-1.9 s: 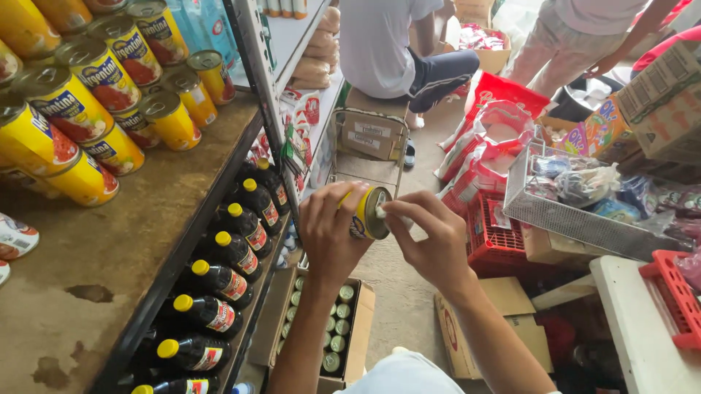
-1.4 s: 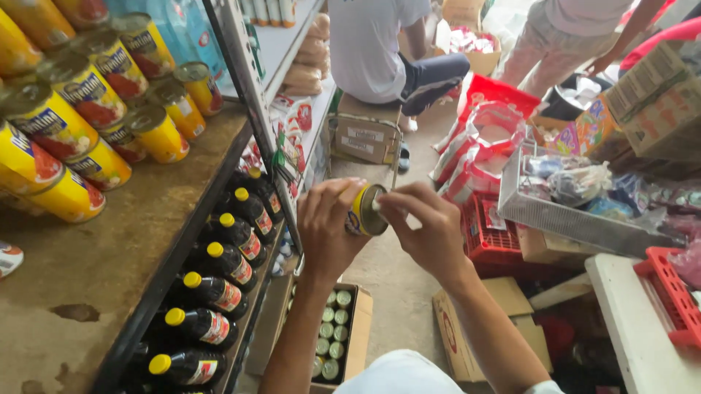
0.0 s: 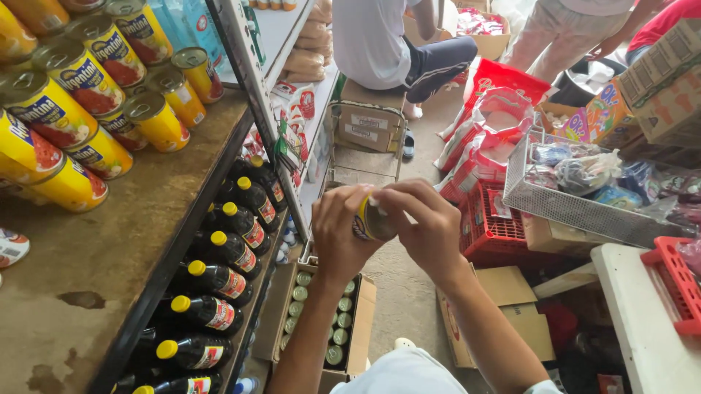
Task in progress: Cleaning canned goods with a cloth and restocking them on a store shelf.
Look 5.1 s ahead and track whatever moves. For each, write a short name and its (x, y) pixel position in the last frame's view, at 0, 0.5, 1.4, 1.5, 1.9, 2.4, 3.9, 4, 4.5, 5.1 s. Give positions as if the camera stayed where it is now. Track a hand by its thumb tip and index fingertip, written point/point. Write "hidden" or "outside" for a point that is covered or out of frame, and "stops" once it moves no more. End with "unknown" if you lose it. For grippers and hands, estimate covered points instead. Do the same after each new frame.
small white cloth: (376, 202) (369, 220) (373, 230) (373, 238) (426, 242) hidden (360, 350) (371, 327) (442, 316) (440, 258)
yellow Argentina can: (371, 216) (366, 213) (362, 238) (370, 243) (412, 258) (461, 288) (331, 329) (353, 314) (409, 287) (431, 221)
left hand: (392, 223)/(373, 189) (385, 219)/(361, 188) (384, 242)/(362, 211) (389, 245)/(370, 215) (420, 257)/(412, 228) (448, 278)/(433, 246) (292, 296)/(335, 275) (315, 282)/(354, 266) (363, 274)/(395, 261) (391, 202)/(424, 203)
right hand: (382, 195)/(375, 198) (372, 224)/(357, 232) (380, 223)/(371, 224) (379, 229)/(368, 230) (430, 237)/(427, 232) (520, 370)/(499, 322) (368, 341)/(364, 357) (378, 318)/(376, 336) (450, 310)/(448, 325) (450, 256)/(442, 267)

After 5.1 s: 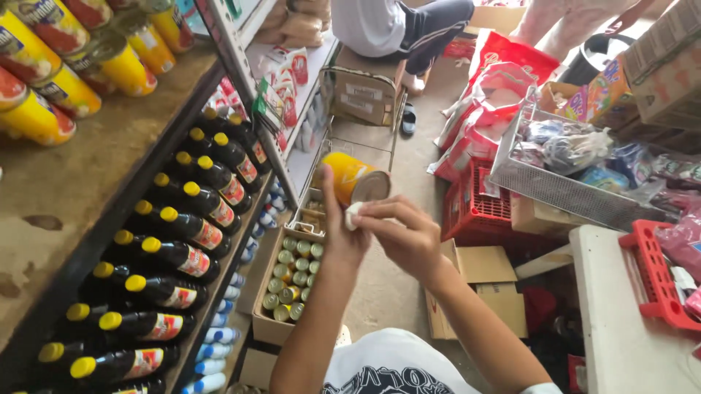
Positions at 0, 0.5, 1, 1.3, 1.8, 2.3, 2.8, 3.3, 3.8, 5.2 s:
small white cloth: (354, 216) (309, 174) (312, 171) (323, 165) (330, 225) (337, 255) (342, 243) hidden hidden hidden
yellow Argentina can: (355, 182) (83, 109) (84, 76) (164, 122) stops
yellow Argentina can: (289, 295) (289, 295) (289, 295) (292, 291) (297, 284) (301, 278) (306, 262) (310, 223) (329, 211) (343, 186)
left hand: (328, 165)/(367, 170) (175, 119)/(109, 107) (145, 97)/(86, 93) (138, 99)/(82, 96) (291, 263)/(284, 259) (310, 287)/(302, 276) (314, 274)/(301, 265) (302, 232)/(307, 218) (338, 204)/(336, 186) (345, 173)/(338, 160)
right hand: (364, 215)/(355, 224) (316, 174)/(311, 173) (320, 173)/(316, 169) (330, 165)/(330, 165) (333, 222)/(322, 218) (341, 255)/(332, 250) (344, 243)/(337, 239) (328, 271)/(315, 240) (325, 250)/(332, 185) (341, 243)/(344, 176)

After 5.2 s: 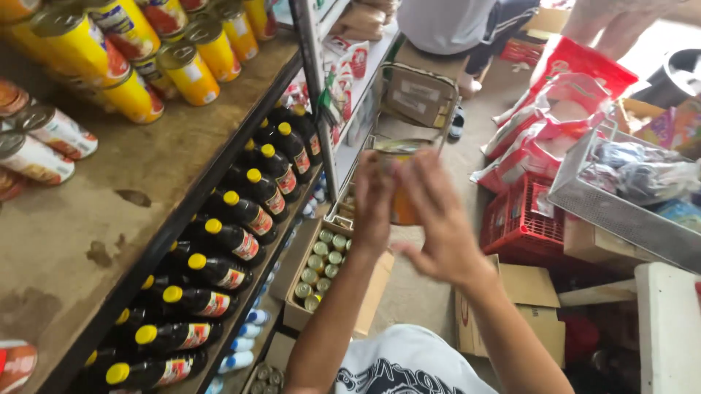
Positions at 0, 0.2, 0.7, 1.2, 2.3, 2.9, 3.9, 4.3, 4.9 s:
yellow Argentina can: (401, 181) (398, 171) (400, 188) (413, 200) (406, 209) (387, 200) (379, 191) (405, 202) (388, 190)
left hand: (399, 164)/(389, 148) (371, 163)/(382, 156) (399, 178)/(396, 166) (411, 187)/(414, 175) (395, 190)/(411, 198) (382, 192)/(388, 170) (375, 174)/(380, 161) (394, 182)/(416, 180) (371, 171)/(375, 166)
right hand: (389, 251)/(400, 168) (383, 266)/(392, 187) (397, 261)/(414, 197) (415, 239)/(432, 169) (412, 246)/(426, 164) (392, 261)/(405, 187) (381, 272)/(388, 199) (403, 253)/(417, 178) (391, 282)/(408, 206)

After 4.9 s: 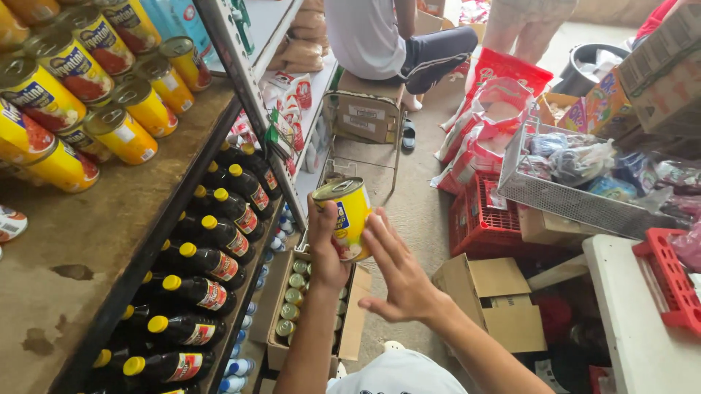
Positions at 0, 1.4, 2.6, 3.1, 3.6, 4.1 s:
small white cloth: hidden (391, 204) (406, 200) (414, 227) (399, 221) (388, 228)
yellow Argentina can: (345, 219) (364, 208) (381, 218) (396, 242) (393, 217) (383, 226)
left hand: (325, 202)/(330, 197) (365, 204)/(364, 185) (403, 243)/(383, 188) (415, 254)/(396, 216) (408, 230)/(391, 190) (404, 237)/(387, 200)
right hand: (358, 309)/(363, 232) (367, 301)/(372, 229) (414, 246)/(386, 228) (424, 235)/(405, 231) (401, 233)/(391, 240) (392, 240)/(376, 240)

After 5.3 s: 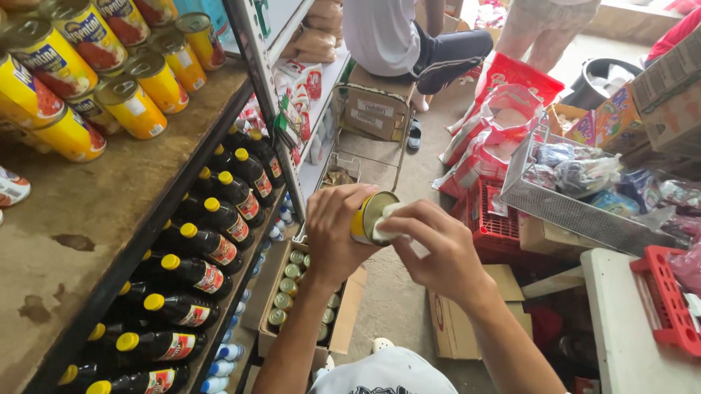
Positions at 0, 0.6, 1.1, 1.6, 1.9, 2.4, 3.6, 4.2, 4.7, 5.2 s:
small white cloth: (387, 222) (373, 201) (348, 201) (337, 212) (346, 205) (322, 193) (207, 194) (261, 194) (326, 217) (348, 224)
yellow Argentina can: (373, 218) (362, 208) (344, 203) (335, 174) (340, 178) (311, 188) (176, 163) (124, 120) (101, 117) hidden
left hand: (394, 227)/(377, 187) (381, 216)/(357, 179) (358, 216)/(335, 175) (312, 165)/(343, 164) (316, 176)/(340, 168) (280, 176)/(303, 174) (155, 153)/(147, 164) (154, 133)/(89, 125) (140, 132)/(63, 130) (347, 239)/(333, 225)
right hand: (391, 228)/(380, 228) (381, 201)/(368, 202) (353, 207)/(337, 212) (344, 212)/(330, 216) (350, 209)/(336, 216) (331, 192)/(316, 198) (216, 198)/(203, 199) (268, 205)/(260, 200) (324, 226)/(325, 212) (347, 232)/(341, 217)

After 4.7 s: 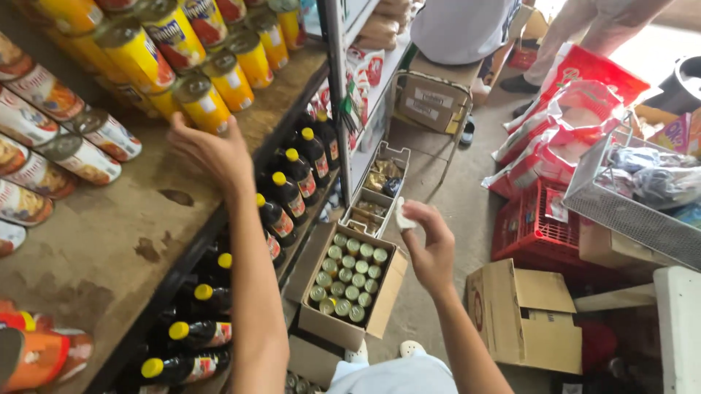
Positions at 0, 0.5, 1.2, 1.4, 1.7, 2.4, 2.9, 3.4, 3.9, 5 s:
small white cloth: (404, 216) (421, 224) (407, 255) (403, 258) (410, 266) (423, 219) (407, 198) (372, 226) (384, 247) (407, 194)
yellow Argentina can: (202, 104) hidden hidden hidden hidden hidden (215, 118) stops
yellow Argentina can: (357, 314) (357, 314) (357, 314) (357, 314) (371, 310) (383, 240) (397, 231) (359, 235) (366, 234) (402, 240)
left hand: (231, 120)/(173, 114) (419, 239)/(407, 224) (368, 287)/(363, 282) (365, 305)/(369, 295) (373, 313)/(374, 299) (368, 244)/(351, 217) (390, 224)/(377, 199) (346, 223)/(349, 201) (343, 231)/(355, 207) (388, 223)/(401, 204)
right hand: (402, 224)/(403, 211) (421, 232)/(414, 217) (404, 261)/(406, 254) (407, 264)/(404, 257) (413, 270)/(411, 264) (425, 226)/(421, 210) (417, 251)/(406, 193) (365, 310)/(364, 237) (376, 314)/(382, 257) (387, 273)/(394, 212)

